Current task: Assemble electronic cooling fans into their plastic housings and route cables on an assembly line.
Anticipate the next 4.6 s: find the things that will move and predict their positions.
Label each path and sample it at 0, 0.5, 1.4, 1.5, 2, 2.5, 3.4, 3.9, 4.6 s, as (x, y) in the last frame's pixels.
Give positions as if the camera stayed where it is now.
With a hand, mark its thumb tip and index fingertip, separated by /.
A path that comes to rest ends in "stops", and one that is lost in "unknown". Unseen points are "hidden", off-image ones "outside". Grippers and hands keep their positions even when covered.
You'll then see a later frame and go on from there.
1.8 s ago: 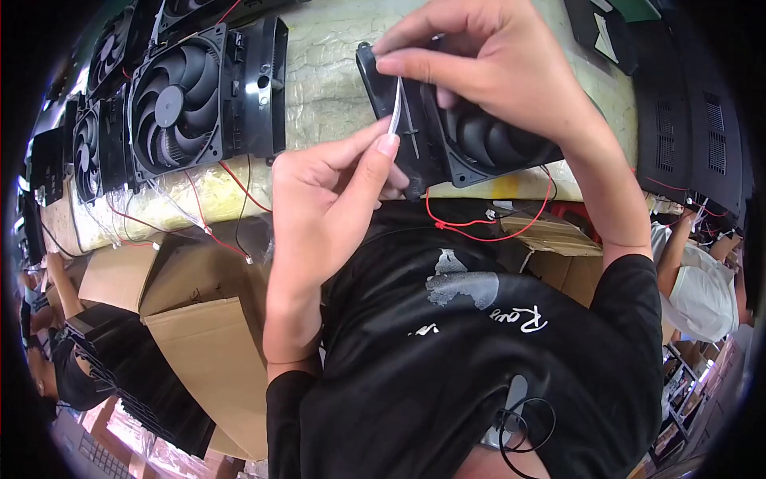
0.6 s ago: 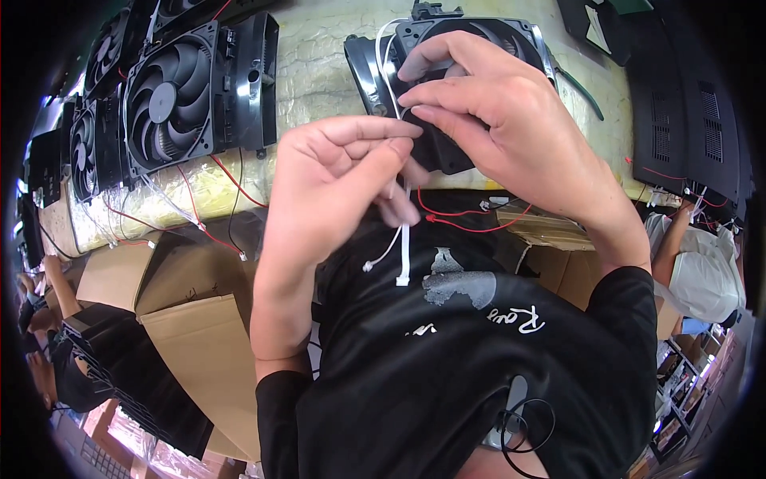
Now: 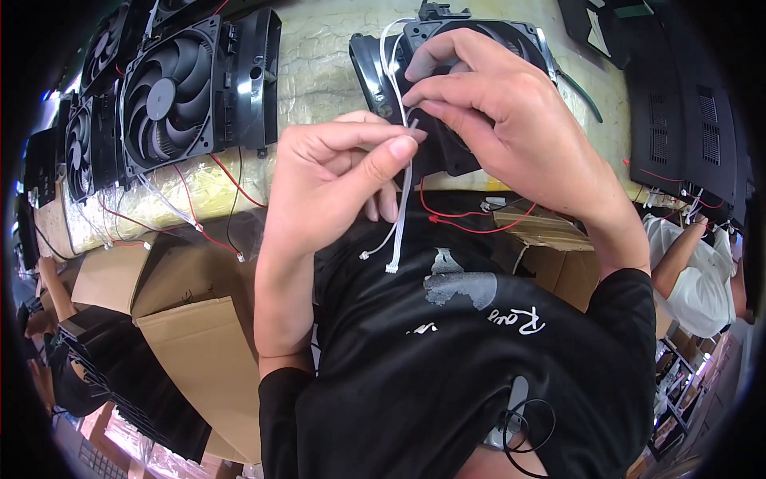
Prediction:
green-handled cutters: (574, 89) (574, 89) (574, 89) (574, 89) (574, 89) (574, 89) (574, 89) (593, 135) (488, 138)
white zip tie: (413, 122) (412, 119) (411, 118) (410, 116) (411, 120) (412, 127) (399, 128) (381, 111) (373, 122)
left hand: (406, 146)/(421, 137) (403, 140)/(380, 105) (402, 139)/(380, 110) (403, 140)/(378, 111) (402, 143)/(378, 117) (408, 139)/(389, 112) (392, 126)/(396, 111) (377, 117)/(376, 105) (358, 127)/(360, 117)
right hand: (443, 105)/(423, 95) (441, 103)/(420, 94) (442, 100)/(423, 93) (440, 99)/(420, 92) (439, 106)/(420, 96) (436, 117)/(437, 101) (560, 87)/(583, 49) (581, 141)/(565, 89) (544, 163)/(510, 105)

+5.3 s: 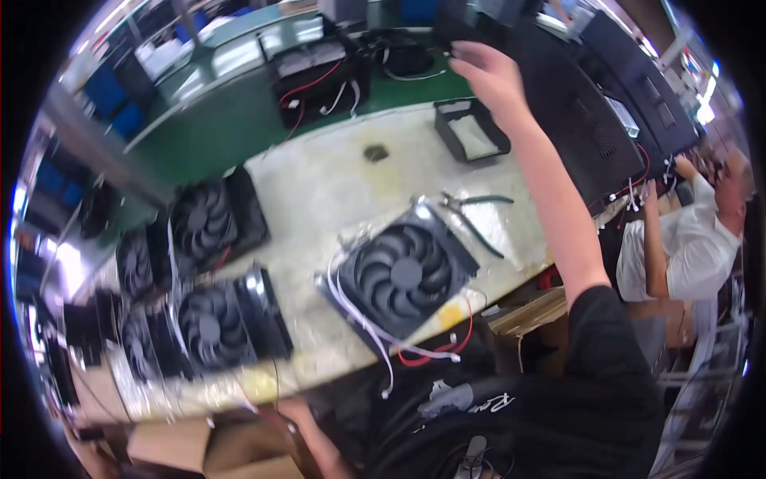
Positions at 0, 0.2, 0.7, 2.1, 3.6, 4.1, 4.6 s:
black fan and heatsink module: (403, 278) (403, 278) (403, 278) (460, 287) (448, 266) (444, 271) (453, 281)
black plastic housing: (479, 26) (487, 23) (473, 33) (279, 191) (389, 211) (377, 214) (385, 218)
left hand: (288, 381)/(280, 377) (275, 358)/(266, 353) (249, 387)/(241, 368) (141, 207)/(142, 181) (342, 276)/(340, 256) (347, 283)/(344, 259) (343, 285)/(336, 263)
right hand: (467, 65)/(469, 47) (468, 35)/(479, 25) outside (505, 292)/(482, 251) (511, 286)/(472, 259) (507, 293)/(469, 264) (519, 293)/(477, 270)

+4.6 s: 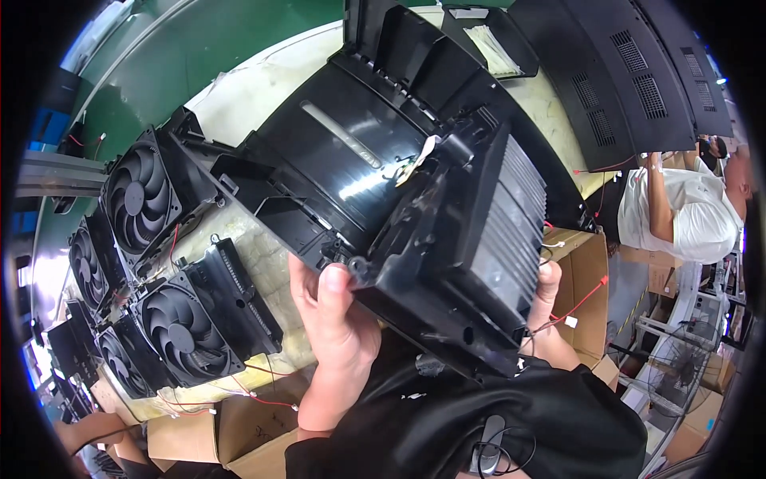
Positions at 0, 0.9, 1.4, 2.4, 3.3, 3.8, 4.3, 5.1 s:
black fan and heatsink module: (467, 239) (475, 238) (471, 233) (438, 210) outside outside outside outside
black plastic housing: (383, 174) (386, 164) (389, 167) (397, 187) (344, 14) outside outside outside
left hand: (331, 269)/(315, 226) (335, 271)/(318, 220) (331, 272)/(321, 223) (300, 251)/(319, 209) unknown
right hand: (547, 263)/(496, 227) (561, 273)/(516, 232) (547, 267)/(494, 220) (526, 286)/(503, 270) outside outside outside outside

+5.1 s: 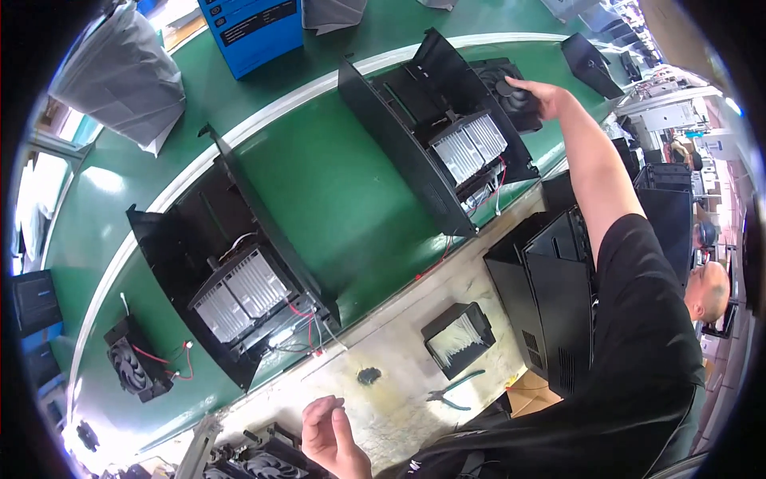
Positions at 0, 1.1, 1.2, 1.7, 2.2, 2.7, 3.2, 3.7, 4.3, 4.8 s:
black fan and heatsink module: (505, 96) outside outside outside (470, 456) (423, 450) (409, 443) stops
left hand: (339, 411)/(331, 401) outside outside outside/(448, 478) (429, 468)/(419, 467) (389, 457)/(382, 450) (384, 456)/(367, 453) (382, 462)/(365, 456) (381, 467)/(373, 456) (383, 467)/(376, 457)
right hand: (505, 78)/(506, 95) outside outside (528, 463)/(502, 450) (502, 438)/(480, 419) (429, 449)/(408, 435) (469, 316)/(472, 302) (448, 298)/(457, 289) (383, 473)/(381, 466) (379, 468)/(378, 460)

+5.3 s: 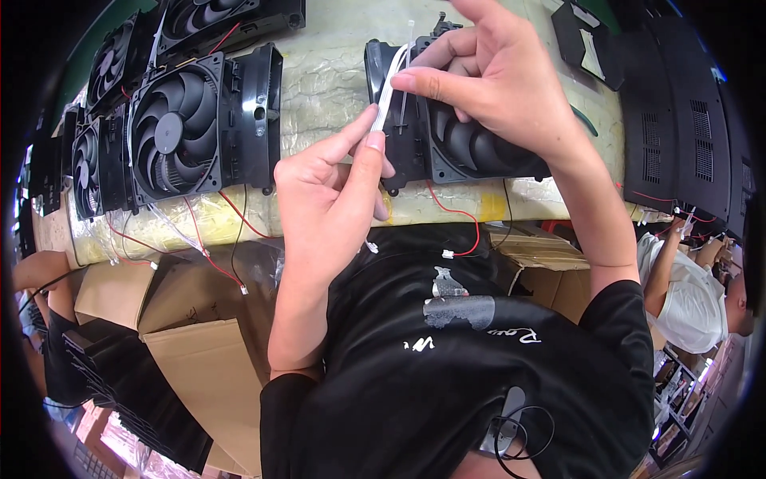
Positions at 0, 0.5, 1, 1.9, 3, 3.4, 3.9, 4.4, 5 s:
green-handled cutters: (583, 120) (583, 120) (583, 120) (583, 120) (583, 120) (583, 120) (583, 120) (583, 120) (559, 114)
white zip tie: (407, 74) (404, 118) (403, 118) (402, 117) (399, 123) (399, 125) (411, 127) (412, 117) (414, 118)
left hand: (378, 139)/(380, 111) (380, 135)/(385, 113) (382, 150)/(375, 116) (384, 128)/(395, 115) (404, 118)/(383, 101) (393, 128)/(377, 112) (408, 138)/(409, 123) (389, 135)/(392, 116) (395, 132)/(404, 117)
right hand: (412, 69)/(402, 42) (412, 87)/(385, 59) (415, 107)/(406, 92) (423, 98)/(399, 75) (440, 101)/(417, 89) (421, 116)/(418, 107) (432, 128)/(434, 110) (551, 97)/(554, 70) (554, 132)/(572, 107)

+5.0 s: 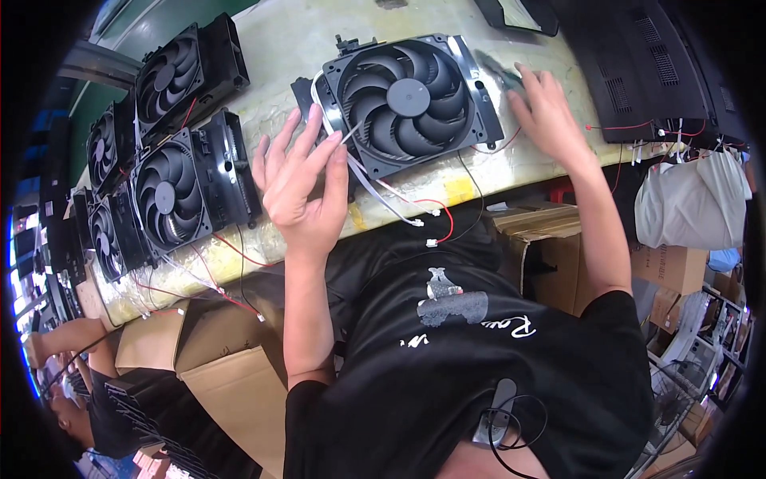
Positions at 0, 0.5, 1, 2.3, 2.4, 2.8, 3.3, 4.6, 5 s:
green-handled cutters: (509, 79) (602, 50) (396, 125) hidden hidden (493, 44) stops
black fan and heatsink module: (407, 102) (407, 102) (407, 102) (407, 102) (407, 102) (407, 102) (407, 102) hidden (425, 125)
black plastic housing: hidden hidden hidden hidden hidden (521, 293) (550, 311) (174, 273) (121, 106)
white zip tie: (352, 132) (329, 141) (334, 143) hidden hidden hidden hidden hidden hidden
left hand: (340, 149)/(341, 134) (335, 145)/(331, 139) (327, 147)/(319, 141) (290, 247)/(287, 243) (260, 252)/(257, 256) (220, 229)/(218, 235) (403, 296)/(396, 298) (117, 422)/(65, 223) unknown
right hand: (508, 98)/(520, 67) (632, 46)/(587, 13) (445, 117)/(369, 94) (533, 65)/(536, 41) (556, 125)/(555, 97) (534, 278)/(545, 285) (560, 317)/(561, 315) (540, 191)/(546, 162) (461, 149)/(433, 99)

